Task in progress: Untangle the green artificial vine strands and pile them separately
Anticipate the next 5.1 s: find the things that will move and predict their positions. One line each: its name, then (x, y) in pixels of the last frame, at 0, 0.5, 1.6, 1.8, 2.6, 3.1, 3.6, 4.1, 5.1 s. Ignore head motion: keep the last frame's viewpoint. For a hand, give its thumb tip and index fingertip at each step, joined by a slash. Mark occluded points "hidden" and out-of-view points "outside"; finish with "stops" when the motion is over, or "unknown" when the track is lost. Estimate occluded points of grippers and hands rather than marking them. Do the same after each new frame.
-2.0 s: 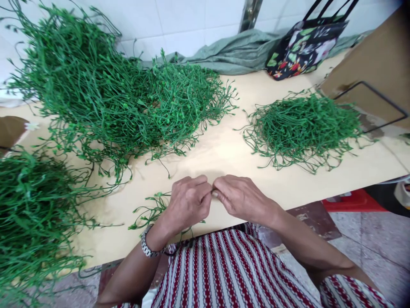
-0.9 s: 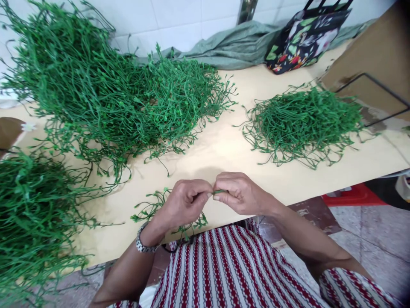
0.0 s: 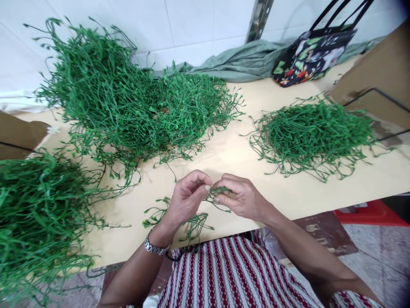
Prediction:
small bundle of green vine strands: (217, 192) (218, 199) (219, 193) (221, 193) (225, 206) (231, 187) (223, 193) (220, 198) (218, 211)
left hand: (212, 186)/(210, 187) (215, 203)/(214, 205) (216, 190)/(216, 190) (217, 192)/(216, 194) (217, 207)/(217, 221) (217, 197)/(216, 200) (213, 192)/(213, 195) (209, 195)/(209, 201) (208, 214)/(207, 221)
right hand: (214, 196)/(212, 192) (217, 202)/(216, 202) (210, 199)/(208, 193) (213, 197)/(213, 197) (217, 212)/(232, 211) (230, 185)/(229, 187) (215, 197)/(215, 198) (217, 201)/(218, 205) (217, 213)/(227, 218)

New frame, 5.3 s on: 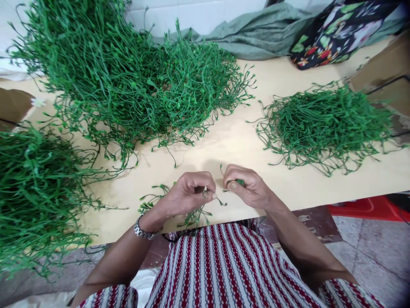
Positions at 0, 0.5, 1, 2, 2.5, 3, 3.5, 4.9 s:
small bundle of green vine strands: (225, 186) (221, 178) (227, 193) hidden hidden hidden hidden hidden
thin green vine sprig: hidden hidden hidden (209, 164) (207, 160) (210, 159) (213, 169) (219, 178)
left hand: (217, 196)/(214, 201) (214, 180)/(216, 183) (219, 193)/(220, 201) (203, 162)/(205, 149) (199, 160)/(201, 147) (199, 164)/(200, 149) (206, 173)/(208, 177) (217, 182)/(218, 181)
right hand: (228, 187)/(227, 192) (216, 180)/(212, 181) (220, 197)/(223, 203) unknown

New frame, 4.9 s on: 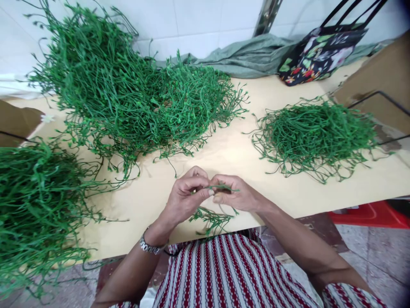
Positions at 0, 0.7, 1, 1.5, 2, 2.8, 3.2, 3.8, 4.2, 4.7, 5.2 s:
thin green vine sprig: (219, 187) (215, 193) (214, 189) (222, 189) (221, 189) (219, 197) (206, 175) (202, 158) (206, 152) hidden hidden
tangled green vine cluster: (210, 219) (210, 219) (210, 219) (210, 219) (210, 219) (210, 219) (210, 219) (210, 219) (210, 219) (213, 186) (211, 180)
left hand: (217, 192)/(218, 191) (211, 192)/(214, 191) (213, 190)/(214, 192) (217, 189)/(217, 190) (217, 191)/(216, 198) (216, 193)/(211, 199) (208, 180)/(206, 181) (206, 166)/(208, 173) (213, 161)/(213, 169) (199, 171)/(203, 166) (197, 177)/(204, 168)
right hand: (213, 197)/(216, 193) (215, 194)/(216, 204) (216, 194)/(218, 205) (218, 190)/(219, 197) (219, 196)/(216, 196) (231, 200)/(231, 214) (339, 102)/(323, 109) (314, 115)/(307, 130) (210, 186)/(205, 180) (219, 171)/(213, 178) (224, 170)/(214, 177)

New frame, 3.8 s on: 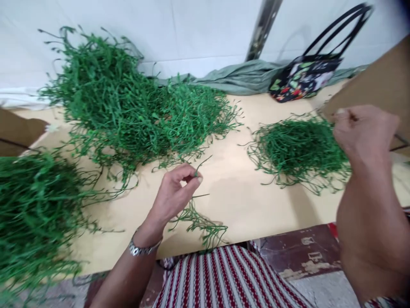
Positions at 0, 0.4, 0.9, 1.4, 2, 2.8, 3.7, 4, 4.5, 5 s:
tangled green vine cluster: (202, 225) (202, 225) (207, 198) (205, 192) (199, 186) (191, 191) (198, 189) (195, 180) (189, 175) (175, 162)
left hand: (201, 178)/(203, 185) (207, 174)/(208, 181) (195, 183)/(199, 178) (193, 189)/(200, 180) (192, 188)/(197, 191) (190, 190)/(187, 194) (190, 196)/(196, 191) (200, 197)/(204, 192) (193, 179)/(188, 176) (184, 169)/(182, 167)
right hand: (297, 133)/(293, 145) (205, 198)/(201, 191) (213, 183)/(208, 190) (218, 182)/(209, 188) (209, 199)/(198, 191) (199, 216)/(191, 206) (202, 198)/(208, 206) (205, 189)/(205, 195) (194, 187)/(191, 192) (197, 209)/(193, 208)

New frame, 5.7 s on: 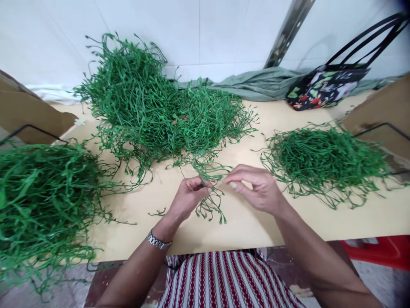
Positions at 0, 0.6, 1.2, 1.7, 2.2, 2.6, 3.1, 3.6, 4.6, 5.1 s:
tangled green vine cluster: (210, 185) (218, 193) (219, 205) (220, 192) (223, 196) (224, 196) (219, 199) (216, 204) (216, 215) (211, 193)
left hand: (215, 191)/(213, 188) (221, 198)/(217, 204) (226, 213)/(220, 215) (223, 197)/(216, 200) (224, 203)/(219, 202) (220, 204)/(217, 205) (218, 207)/(217, 213) (219, 212)/(216, 216) (224, 230)/(220, 230) (210, 205)/(215, 199)
right hand: (231, 184)/(224, 184) (220, 196)/(220, 199) (226, 219)/(228, 226) (217, 202)/(214, 192) (222, 201)/(221, 204) (221, 201)/(218, 201) (224, 206)/(223, 212) (220, 209)/(221, 217) (226, 225)/(226, 232) (229, 202)/(225, 207)

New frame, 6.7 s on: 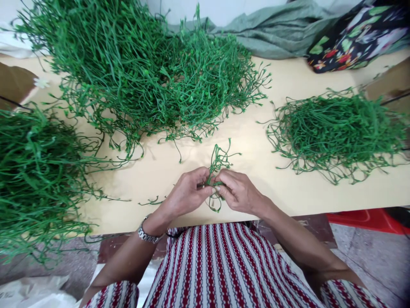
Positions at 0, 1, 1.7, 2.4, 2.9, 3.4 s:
tangled green vine cluster: (215, 174) (214, 179) (213, 171) (211, 171) (218, 181) (219, 183)
left hand: (214, 190)/(213, 187) (218, 198)/(210, 195) (209, 185)/(207, 183) (214, 183)/(211, 183) unknown
right hand: (217, 186)/(216, 188) (228, 193)/(229, 200) (218, 186)/(214, 186) (215, 185)/(213, 186) (213, 194)/(216, 194) (217, 197)/(218, 201)

